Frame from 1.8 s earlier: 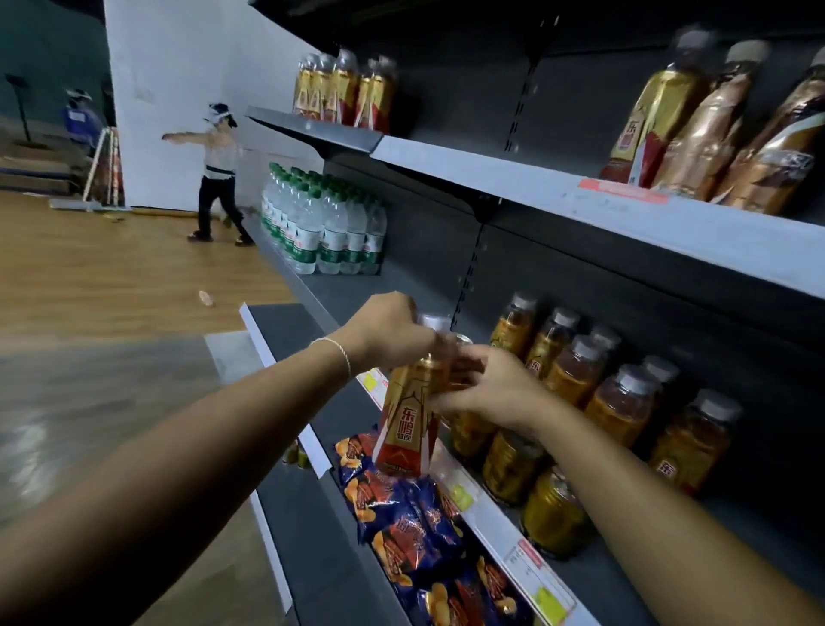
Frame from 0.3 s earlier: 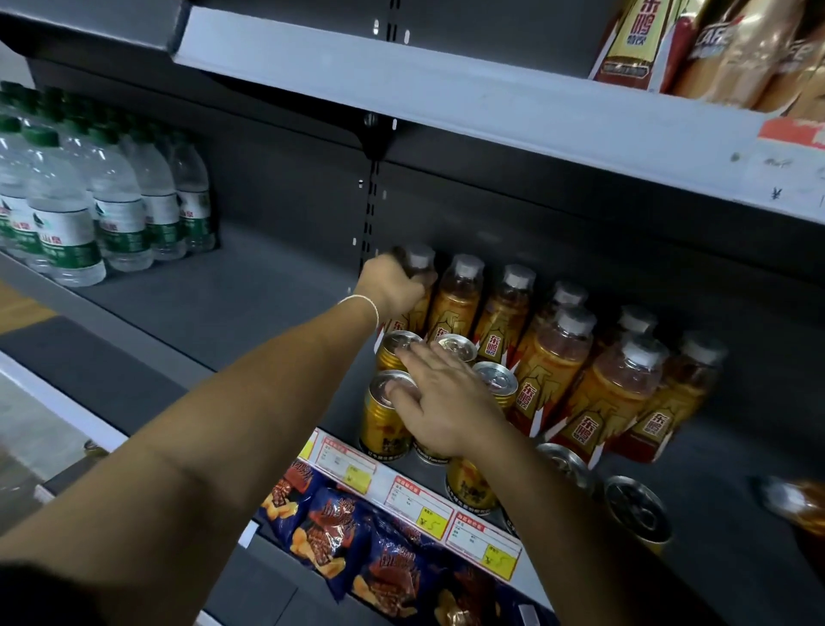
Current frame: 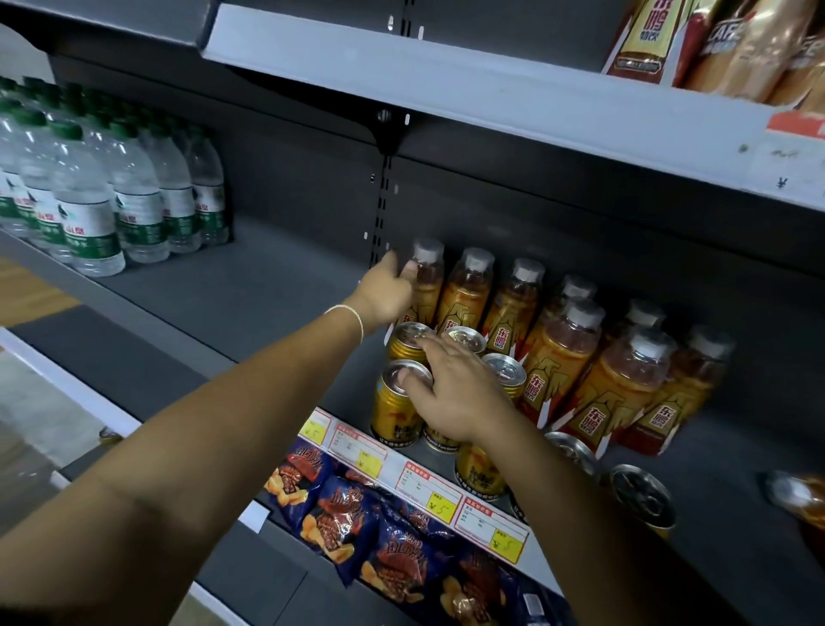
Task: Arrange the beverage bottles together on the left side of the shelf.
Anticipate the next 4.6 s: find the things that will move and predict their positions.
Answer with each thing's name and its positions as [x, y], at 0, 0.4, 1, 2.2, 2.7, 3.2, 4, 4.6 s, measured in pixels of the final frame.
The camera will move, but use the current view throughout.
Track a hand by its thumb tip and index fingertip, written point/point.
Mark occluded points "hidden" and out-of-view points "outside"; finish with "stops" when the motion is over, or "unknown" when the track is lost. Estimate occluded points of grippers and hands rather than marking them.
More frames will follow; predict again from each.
gold beverage can: [400, 404] [403, 402] [400, 394] hidden hidden hidden hidden outside
left hand: [414, 262]/[402, 257] [380, 377]/[401, 352] [419, 406]/[400, 364] unknown
right hand: [405, 366]/[418, 332] [440, 363]/[429, 339] [455, 369]/[434, 345] unknown

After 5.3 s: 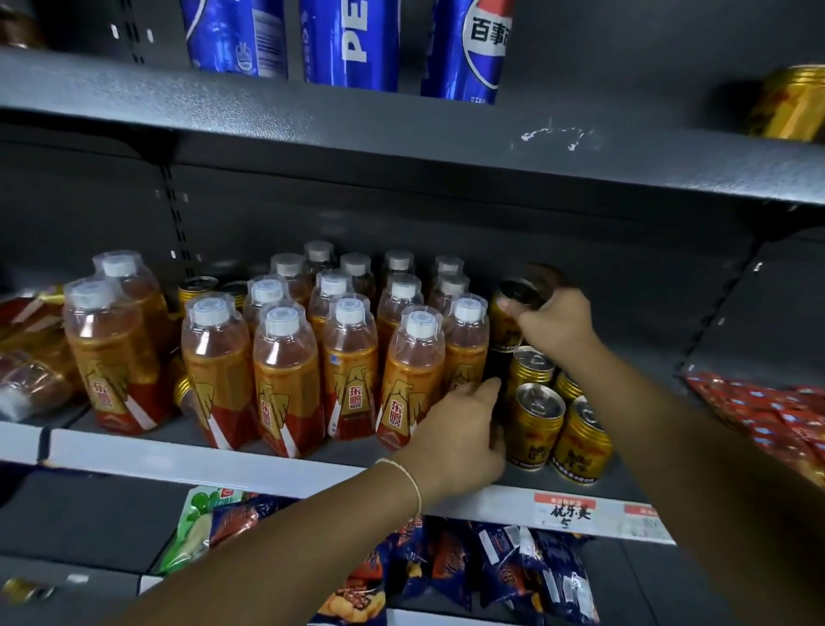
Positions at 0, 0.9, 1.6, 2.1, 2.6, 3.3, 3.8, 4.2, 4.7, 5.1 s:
orange drink bottle with clear cap: [464, 346] [464, 346] [468, 352] [474, 319] [89, 418] outside outside outside outside outside
left hand: [499, 428]/[497, 365] [485, 427]/[485, 368] [463, 450]/[466, 411] [410, 453]/[408, 405] outside/[40, 416] outside outside outside outside outside
right hand: [498, 300]/[526, 270] [491, 337]/[484, 334] [451, 345]/[469, 314] [426, 292]/[468, 241] outside/[60, 324] outside outside outside outside outside

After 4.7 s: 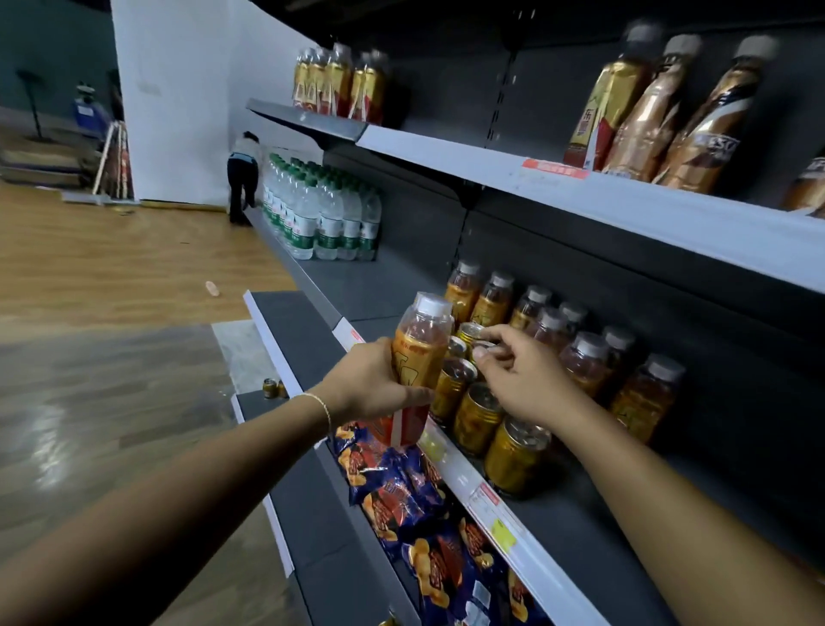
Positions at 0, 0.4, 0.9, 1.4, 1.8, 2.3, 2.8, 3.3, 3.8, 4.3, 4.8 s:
orange drink bottle with clear cap: [412, 368] [394, 318] [404, 297] [426, 298] [428, 296] [429, 292] [429, 292] [429, 292] [429, 292] hidden hidden
gold beverage can: [472, 338] [472, 338] [472, 338] [472, 338] [472, 338] [438, 335] [438, 331] [414, 290] [574, 392] hidden hidden
left hand: [435, 390]/[409, 366] [404, 332]/[385, 312] [412, 311]/[394, 293] [435, 308]/[420, 297] [424, 306]/[413, 308] [430, 354]/[425, 331] [442, 350]/[426, 328] [427, 318]/[412, 292] [593, 437]/[572, 374] unknown
right hand: [474, 347]/[476, 329] [426, 325]/[445, 303] [419, 335]/[447, 313] [409, 343]/[448, 313] [406, 342]/[447, 311] [451, 331]/[465, 319] [453, 339]/[465, 327] [467, 325]/[476, 310] [660, 475]/[658, 435] unknown

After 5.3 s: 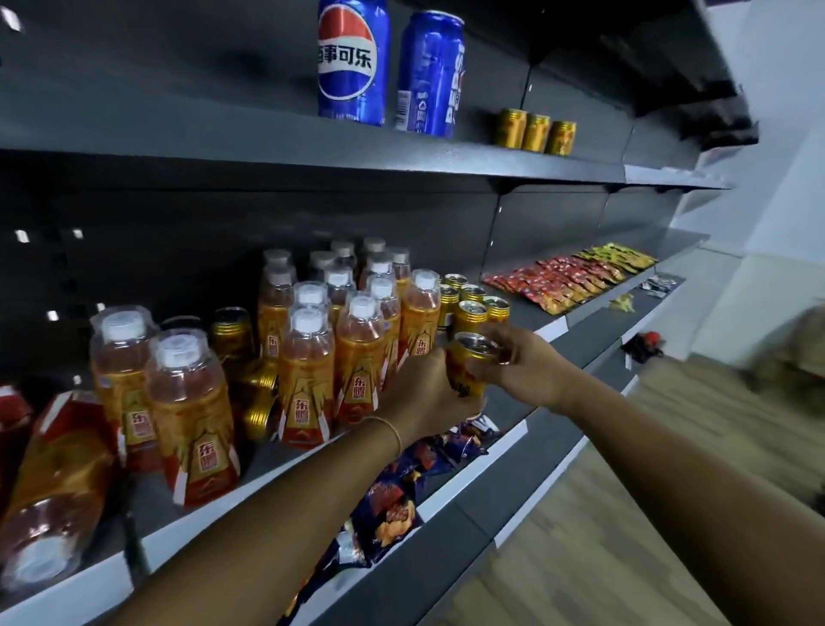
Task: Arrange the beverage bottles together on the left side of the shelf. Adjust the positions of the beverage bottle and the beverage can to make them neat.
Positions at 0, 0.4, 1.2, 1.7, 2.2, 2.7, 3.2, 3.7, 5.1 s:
gold beverage can: [472, 364] [463, 340] [465, 304] [463, 312] [522, 298] [522, 298] hidden hidden hidden
orange drink bottle with clear cap: [419, 316] [419, 316] [419, 316] [419, 316] [419, 316] [418, 323] [442, 334] [254, 493] hidden
left hand: [484, 389]/[465, 376] [475, 353]/[465, 337] [468, 354]/[448, 323] [467, 350]/[446, 315] [457, 369]/[441, 349] [436, 386]/[421, 365] [429, 405]/[402, 374] outside/[164, 560] unknown
right hand: [465, 362]/[461, 343] [460, 339]/[454, 327] [436, 311]/[443, 301] [427, 316]/[437, 294] [440, 274]/[418, 272] [411, 325]/[406, 290] [421, 331]/[430, 294] [192, 514]/[218, 426] unknown

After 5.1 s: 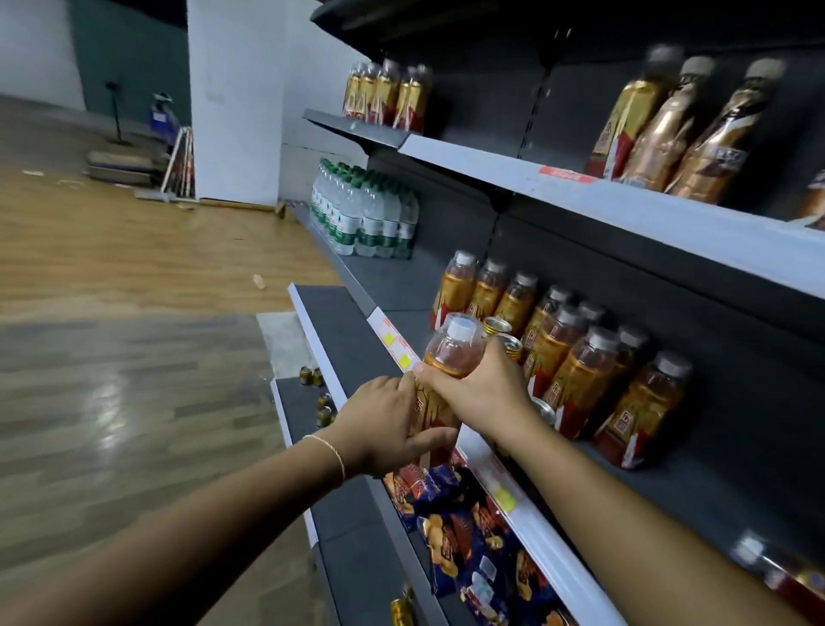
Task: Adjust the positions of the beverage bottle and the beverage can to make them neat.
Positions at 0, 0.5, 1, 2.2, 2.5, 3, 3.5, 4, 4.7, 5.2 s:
orange drink bottle with clear cap: [445, 381] [427, 342] [425, 305] [475, 306] [477, 294] stops
gold beverage can: [496, 328] [496, 328] [496, 328] [496, 328] [491, 320] hidden hidden hidden [517, 322] [681, 548]
left hand: [457, 430]/[416, 394] [438, 362]/[410, 353] [426, 316]/[413, 312] [461, 320]/[450, 317] [482, 301]/[486, 298] [507, 328]/[509, 327] [486, 333]/[490, 326] [487, 331]/[503, 330] [533, 305]/[556, 292] [740, 549]/[788, 531]
right hand: [416, 365]/[463, 348] [407, 310]/[441, 312] [470, 322]/[482, 312] [480, 332]/[504, 329] [478, 338]/[487, 346] [500, 345]/[503, 352] [510, 359]/[509, 365] [512, 365]/[506, 372] [554, 381]/[569, 385] outside

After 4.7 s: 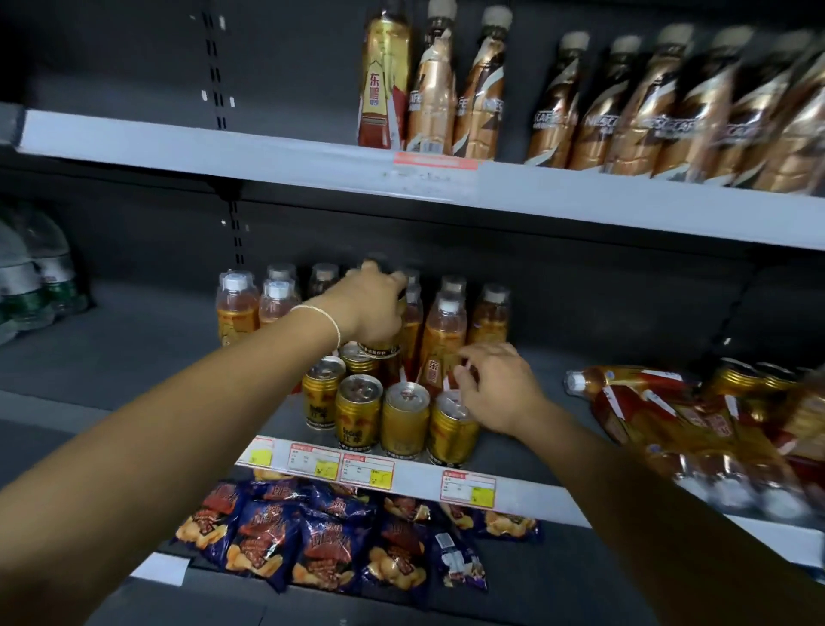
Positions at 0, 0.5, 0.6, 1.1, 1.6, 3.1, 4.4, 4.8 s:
gold beverage can: [379, 329] [643, 433] [735, 467] outside outside outside outside outside
left hand: [400, 307]/[402, 280] [702, 416]/[687, 381] [819, 453]/[797, 408] outside outside outside outside outside
right hand: [459, 367]/[460, 359] [760, 485]/[752, 430] outside outside outside outside outside outside

